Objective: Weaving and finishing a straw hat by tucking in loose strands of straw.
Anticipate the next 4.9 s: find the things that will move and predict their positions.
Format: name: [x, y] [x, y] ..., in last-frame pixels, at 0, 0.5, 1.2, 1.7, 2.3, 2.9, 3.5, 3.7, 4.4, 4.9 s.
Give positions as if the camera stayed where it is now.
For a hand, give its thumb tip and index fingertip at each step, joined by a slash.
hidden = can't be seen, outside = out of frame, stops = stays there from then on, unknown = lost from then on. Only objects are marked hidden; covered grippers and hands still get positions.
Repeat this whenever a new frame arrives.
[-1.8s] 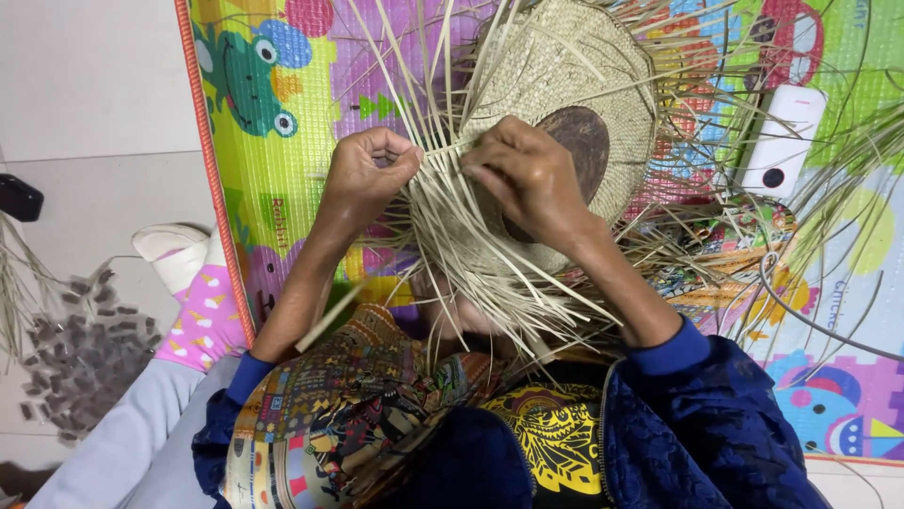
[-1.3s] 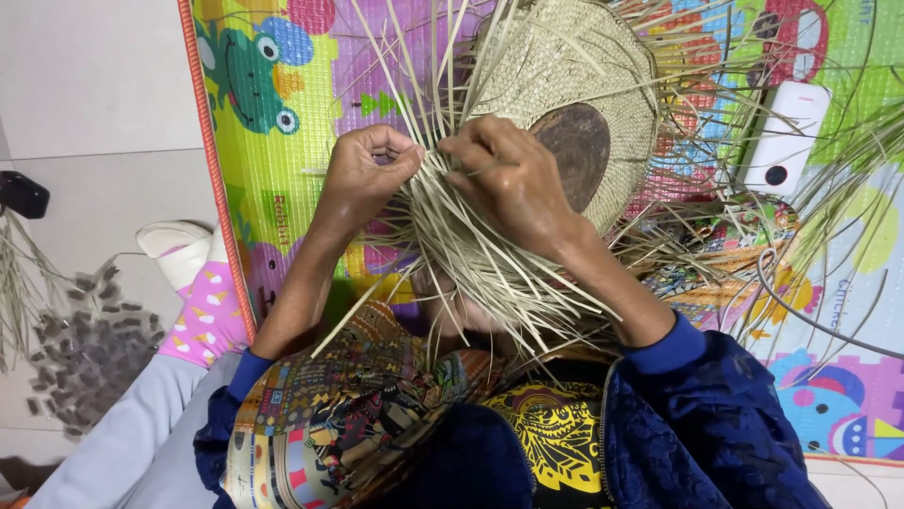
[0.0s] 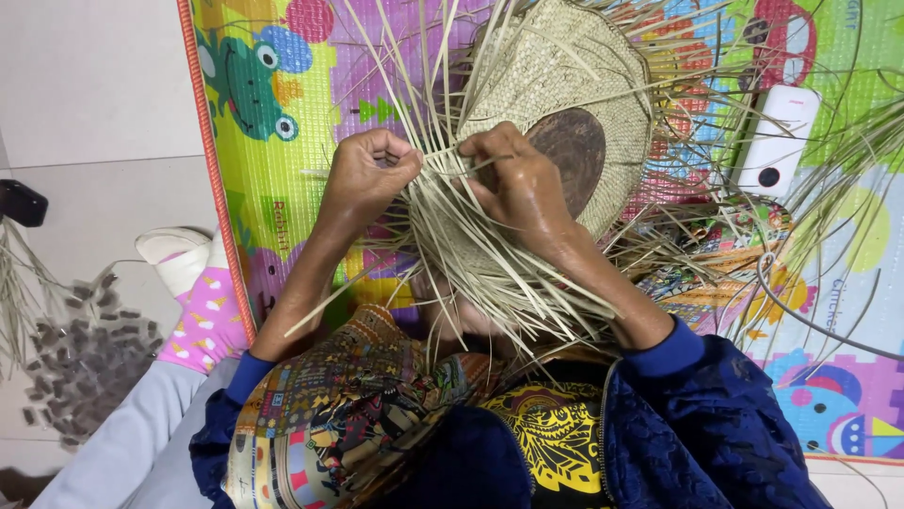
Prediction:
left hand: [420, 157]/[414, 166] [416, 169]/[419, 169] [415, 172]/[417, 169] [416, 168]/[421, 165] [431, 163]/[428, 162] [425, 166]/[430, 164] [421, 157]/[423, 161] [422, 155]/[424, 163] [427, 156]/[431, 151] [425, 145]/[422, 168]
right hand: [458, 178]/[463, 152] [435, 172]/[430, 161] [418, 164]/[424, 145] [431, 192]/[427, 179] [426, 153]/[433, 125] [432, 155]/[446, 142] [436, 176]/[438, 175] [432, 162]/[436, 159] [435, 162]/[444, 150] [445, 175]/[442, 170]

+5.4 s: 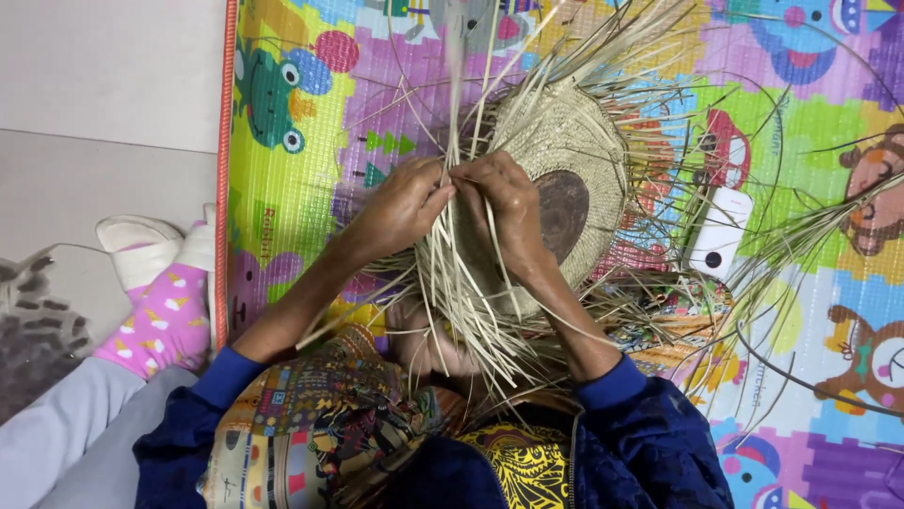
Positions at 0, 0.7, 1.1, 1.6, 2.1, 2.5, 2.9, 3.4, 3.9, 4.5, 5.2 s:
left hand: [449, 189]/[441, 194] [445, 191]/[441, 197] [447, 186]/[442, 188] [442, 181]/[426, 203] [459, 184]/[444, 188] [450, 177]/[435, 193] [456, 188]/[442, 201] [452, 172]/[433, 189] [468, 179]/[441, 197] [468, 181]/[439, 201] [456, 168]/[447, 169]
right hand: [457, 183]/[452, 178] [458, 186]/[476, 164] [452, 203]/[454, 198] [456, 199]/[452, 196] [452, 183]/[458, 163] [460, 203]/[458, 196] [482, 151]/[482, 144] [488, 197]/[490, 188] [451, 245]/[471, 235] [538, 315]/[532, 333] [561, 343]/[552, 349]

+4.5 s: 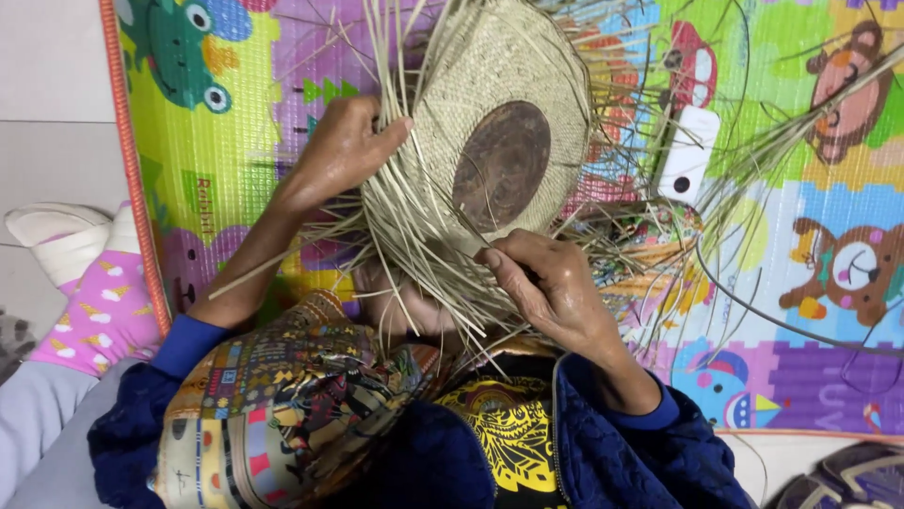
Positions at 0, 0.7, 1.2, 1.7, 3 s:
partly woven straw hat: [483, 146] [479, 141] [465, 145] [463, 153] [454, 157]
left hand: [409, 123]/[380, 149] [395, 110]/[385, 113] [392, 99]/[385, 113] [392, 109]/[380, 123] [359, 81]/[349, 133]
right hand: [489, 254]/[486, 274] [520, 282]/[512, 290] [552, 246]/[550, 269] [556, 216]/[554, 245] [371, 213]/[372, 219]

